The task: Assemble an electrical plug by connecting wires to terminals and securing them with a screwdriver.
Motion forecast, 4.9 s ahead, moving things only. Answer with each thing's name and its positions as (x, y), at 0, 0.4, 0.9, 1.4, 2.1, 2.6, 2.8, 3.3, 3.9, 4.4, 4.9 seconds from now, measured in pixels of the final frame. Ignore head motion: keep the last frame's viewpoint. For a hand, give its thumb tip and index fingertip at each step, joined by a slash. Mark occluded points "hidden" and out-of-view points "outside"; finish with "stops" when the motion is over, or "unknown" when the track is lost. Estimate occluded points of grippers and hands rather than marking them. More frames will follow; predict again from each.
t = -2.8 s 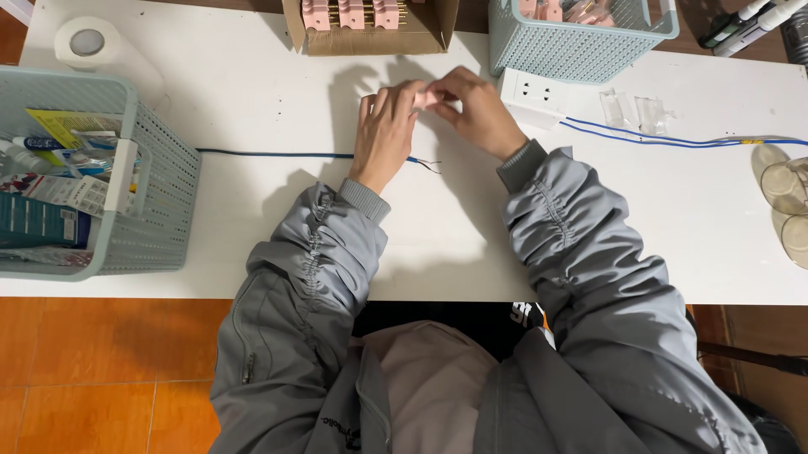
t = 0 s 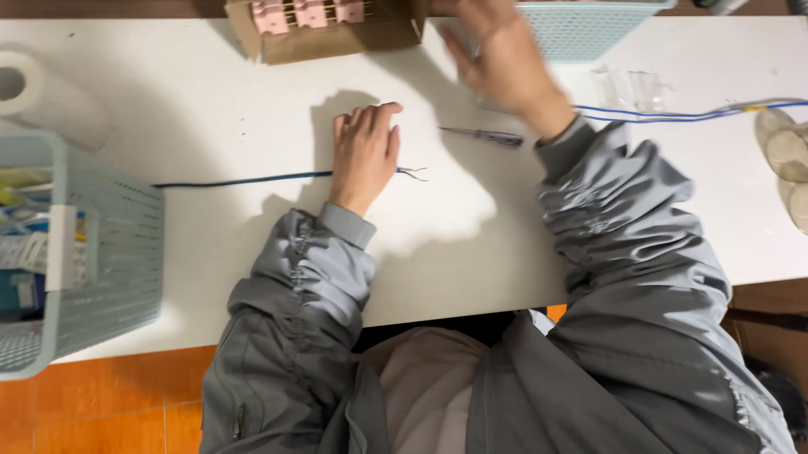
pink two-pin plug: hidden hidden hidden hidden (477, 150) (468, 145) (464, 162) (463, 163) (469, 173) (468, 178) (465, 162)
dark blue cable with stripped ends: (290, 177) (296, 172) (289, 173) (294, 173) (315, 173) stops
clear plastic wrapper: hidden hidden hidden hidden (472, 150) (462, 144) (470, 161) (467, 162) (475, 169) (472, 168) (469, 158)
left hand: (395, 129)/(399, 111) (422, 169)/(413, 152) (402, 175)/(396, 168) (404, 172)/(397, 159) (460, 156)/(452, 153) (475, 167)/(456, 122) (473, 168)/(477, 146) (480, 170)/(479, 154) (475, 167)/(480, 168) (467, 164)/(478, 168) (461, 159)/(471, 153)

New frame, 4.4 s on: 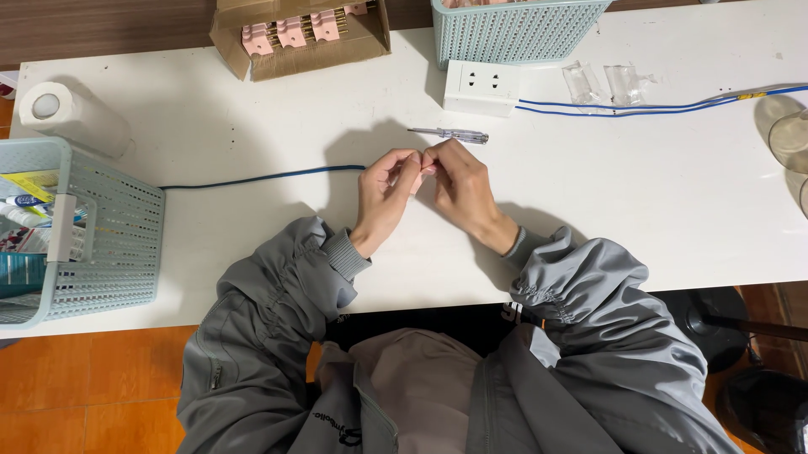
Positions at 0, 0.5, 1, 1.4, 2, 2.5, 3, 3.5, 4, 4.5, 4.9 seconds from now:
pink two-pin plug: (420, 177) (416, 161) (405, 169) (399, 177) (418, 166) (418, 161) (375, 126) (416, 156) (420, 147) (424, 158) (416, 149)
clear plastic wrapper: (423, 166) (418, 157) (407, 162) (395, 169) (421, 160) (422, 153) (388, 118) (416, 155) (423, 139) (415, 131) (427, 159)
left hand: (417, 163)/(427, 166) (411, 158)/(417, 152) (402, 155)/(407, 151) (357, 133)/(366, 132) (416, 169)/(427, 147) (413, 165)/(421, 161) (378, 136)/(386, 147) (410, 157)/(401, 159) (404, 149)/(401, 156) (408, 154)/(408, 161) (421, 168)/(425, 168)
right hand: (428, 160)/(426, 165) (416, 167)/(426, 157) (408, 182)/(427, 199) (412, 188)/(426, 204) (431, 177)/(440, 189) (436, 166)/(441, 187) (405, 195)/(406, 203) (434, 154)/(431, 140) (434, 157)/(437, 137) (433, 169)/(444, 151) (426, 165)/(437, 159)

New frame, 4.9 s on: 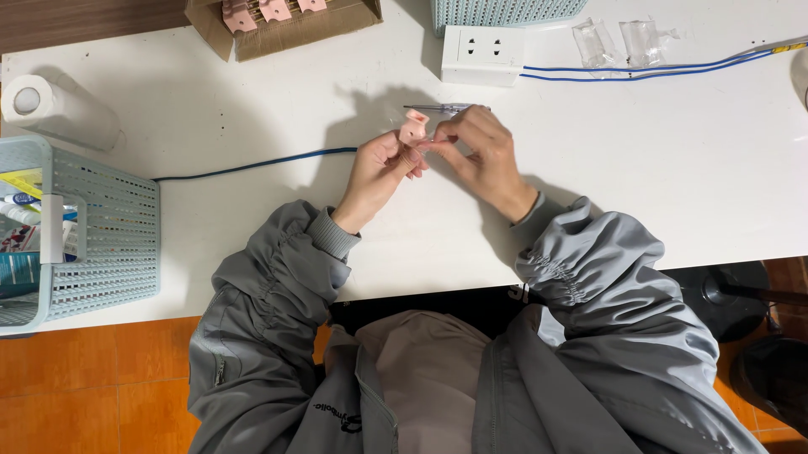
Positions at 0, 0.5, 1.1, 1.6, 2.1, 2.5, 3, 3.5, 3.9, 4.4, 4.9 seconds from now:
pink two-pin plug: (413, 127) (437, 113) (434, 152) (637, 37) (565, 40) (428, 151) (390, 116) (396, 116) (411, 127) (424, 156) (423, 166)
clear-handled tester screwdriver: (448, 108) (448, 108) (448, 108) (448, 108) (448, 108) (448, 108) (445, 108) (475, 91) (456, 105) (435, 125) (424, 137)
clear plastic wrapper: (423, 141) (428, 138) (448, 114) (626, 33) (615, 44) stops
left hand: (420, 148)/(424, 148) (425, 147)/(425, 143) (413, 148)/(409, 108) (405, 131)/(402, 101) (398, 124)/(402, 104) (433, 166)/(433, 126) (398, 126)/(384, 94) (387, 112)/(391, 109) (399, 123)/(411, 108) (419, 159)/(433, 145) (424, 176)/(428, 155)
right hand: (424, 145)/(436, 138) (446, 113)/(449, 107) (434, 146)/(435, 140) (655, 26)/(640, 46) (577, 38)/(574, 52) (430, 145)/(438, 115) (470, 119)/(478, 95) (497, 82)/(504, 72) (506, 96)/(502, 64) (470, 126)/(459, 105) (455, 141)/(446, 121)

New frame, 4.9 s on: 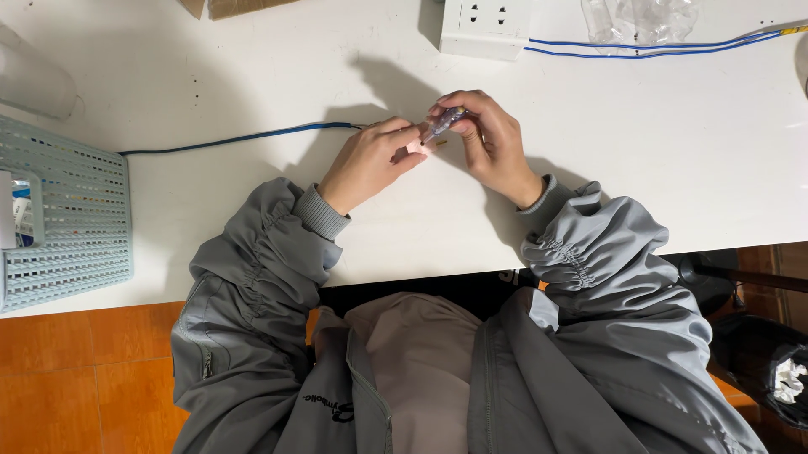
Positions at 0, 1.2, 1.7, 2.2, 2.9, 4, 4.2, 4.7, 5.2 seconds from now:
clear-handled tester screwdriver: (442, 124) (433, 123) (434, 119) (435, 119) (439, 121) (430, 112) (420, 124) (431, 120) (426, 125)
left hand: (419, 157)/(423, 134) (425, 153)/(419, 132) (427, 148)/(416, 129) (425, 148)/(415, 129) (426, 144)/(408, 136) (422, 144)/(406, 136) (426, 146)/(415, 126) stops
right hand: (456, 121)/(447, 100) (422, 126)/(418, 104) (420, 123)/(424, 98) (419, 124)/(421, 110) (423, 125)/(431, 108) (420, 112)/(418, 109) (441, 125)/(403, 120) (435, 119)/(419, 93) (425, 125)/(415, 101)

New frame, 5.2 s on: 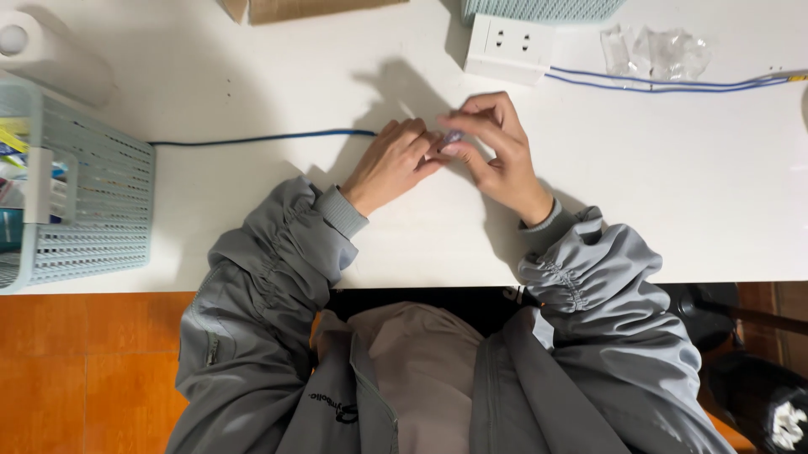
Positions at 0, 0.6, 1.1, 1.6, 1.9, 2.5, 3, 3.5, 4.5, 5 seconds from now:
pink two-pin plug: (436, 151) (436, 148) (438, 147) (439, 149) (439, 148) (434, 141) (437, 134) (415, 115) (370, 83) (369, 83)
clear-handled tester screwdriver: (451, 139) (461, 125) (463, 123) (464, 122) (461, 123) (462, 126) (542, 88) (510, 139) (490, 152) (475, 155)
left hand: (444, 162)/(434, 142) (441, 160)/(437, 138) (437, 160)/(431, 147) (439, 161)/(431, 148) (439, 160)/(431, 147) (431, 157)/(430, 137) (438, 143)/(439, 129) (404, 99)/(411, 75) (350, 67)/(362, 45) (348, 66)/(360, 45)
right hand: (451, 138)/(443, 115) (462, 128)/(461, 91) (470, 125)/(469, 92) (464, 124)/(467, 92) (456, 126)/(468, 91) (454, 132)/(454, 110) (537, 99)/(540, 63) (467, 135)/(466, 131) (446, 154)/(436, 142) (433, 154)/(419, 138)

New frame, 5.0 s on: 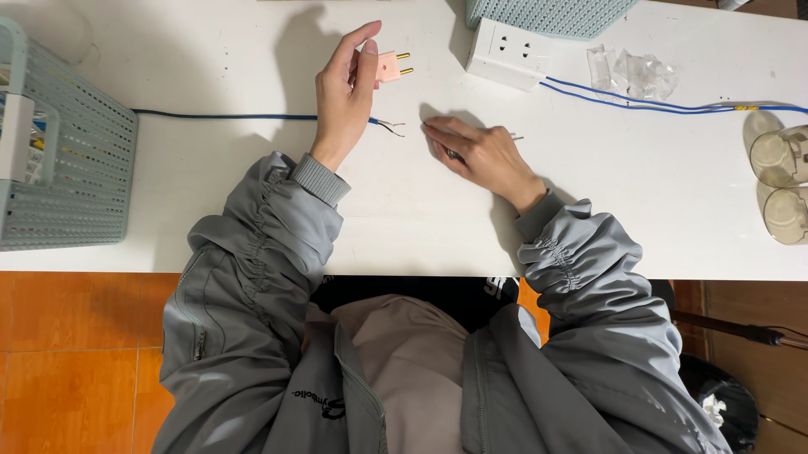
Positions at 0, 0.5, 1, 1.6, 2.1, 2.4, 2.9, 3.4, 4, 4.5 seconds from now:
pink two-pin plug: (386, 67) (435, 129) (441, 142) (439, 144) (437, 142) (439, 135) (446, 126) (441, 140) stops
clear-handled tester screwdriver: (480, 148) (490, 133) (491, 147) (487, 144) (487, 145) (489, 145) (496, 142) (490, 155) (487, 157) (482, 151)
dark blue cable with stripped ends: (269, 116) (269, 116) (269, 118) (282, 104) stops
left hand: (369, 47)/(381, 28) (432, 111)/(436, 91) (369, 124)/(362, 118) (416, 156)/(420, 109) (426, 156)/(436, 120) (428, 151)/(435, 110) (432, 142)/(430, 97) (433, 161)/(441, 129) (433, 160)/(439, 121) (433, 161)/(441, 118)
right hand: (439, 144)/(426, 127) (435, 146)/(441, 110) (444, 159)/(449, 136) (445, 161)/(446, 136) (442, 159)/(442, 134) (443, 152)/(445, 128) (450, 142)/(451, 117) (439, 154)/(447, 137) (443, 149)/(445, 139) (448, 145)/(449, 136)

